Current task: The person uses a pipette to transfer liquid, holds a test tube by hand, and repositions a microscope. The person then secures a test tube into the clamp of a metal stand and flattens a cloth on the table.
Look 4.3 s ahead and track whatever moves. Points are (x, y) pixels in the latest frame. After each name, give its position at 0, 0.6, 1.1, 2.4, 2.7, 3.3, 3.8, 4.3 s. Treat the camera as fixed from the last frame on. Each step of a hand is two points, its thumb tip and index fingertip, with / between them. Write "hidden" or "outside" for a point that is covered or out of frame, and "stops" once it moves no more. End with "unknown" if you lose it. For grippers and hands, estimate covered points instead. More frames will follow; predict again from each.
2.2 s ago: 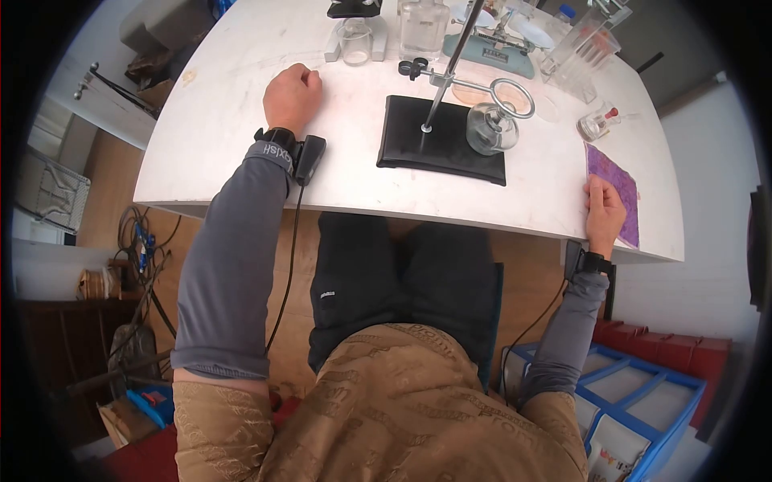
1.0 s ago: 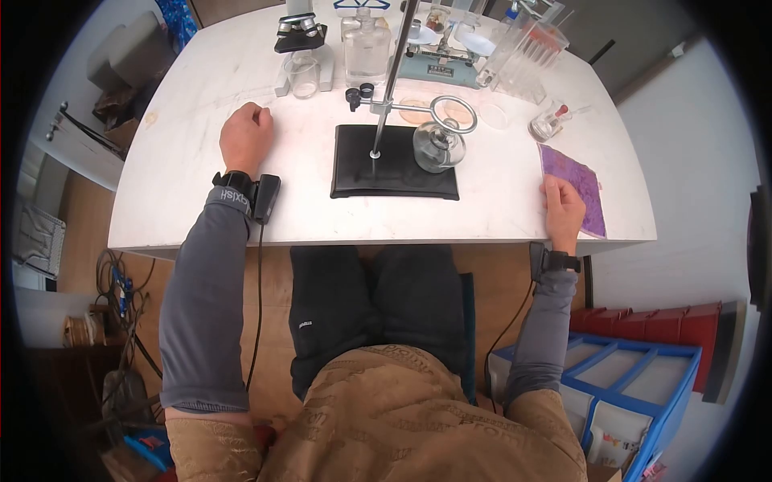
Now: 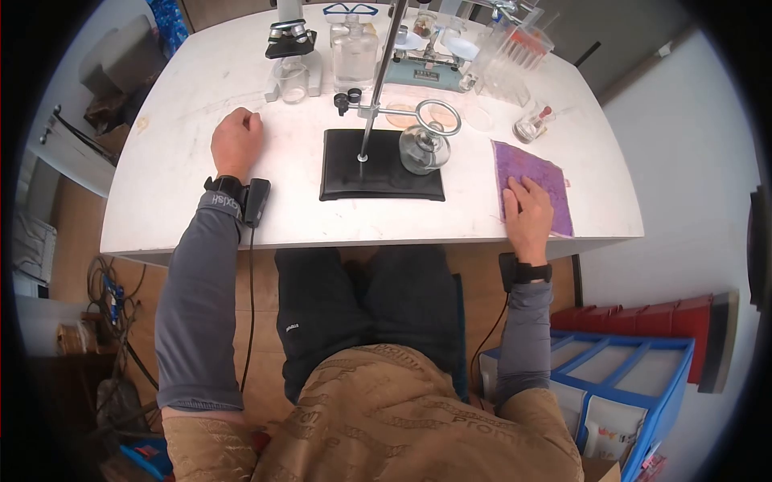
purple cloth: (532, 187) (489, 183) (546, 195) (554, 191) stops
right hand: (509, 192)/(514, 180) (465, 191)/(470, 169) (517, 194)/(521, 173) (533, 182)/(543, 169) stops

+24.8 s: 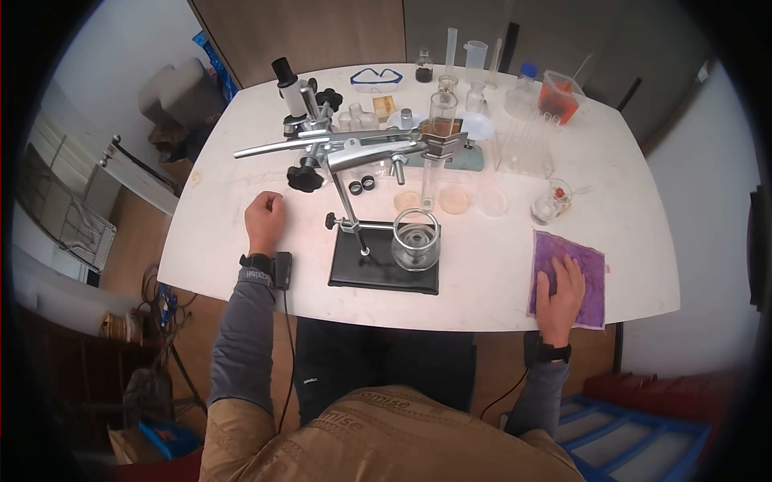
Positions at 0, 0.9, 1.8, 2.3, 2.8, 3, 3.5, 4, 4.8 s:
right hand: (545, 276)/(557, 260) (544, 275)/(557, 259) (545, 274)/(558, 260) (546, 274)/(558, 261) (546, 274)/(558, 262) (545, 275)/(558, 262) (544, 285)/(563, 263) outside outside

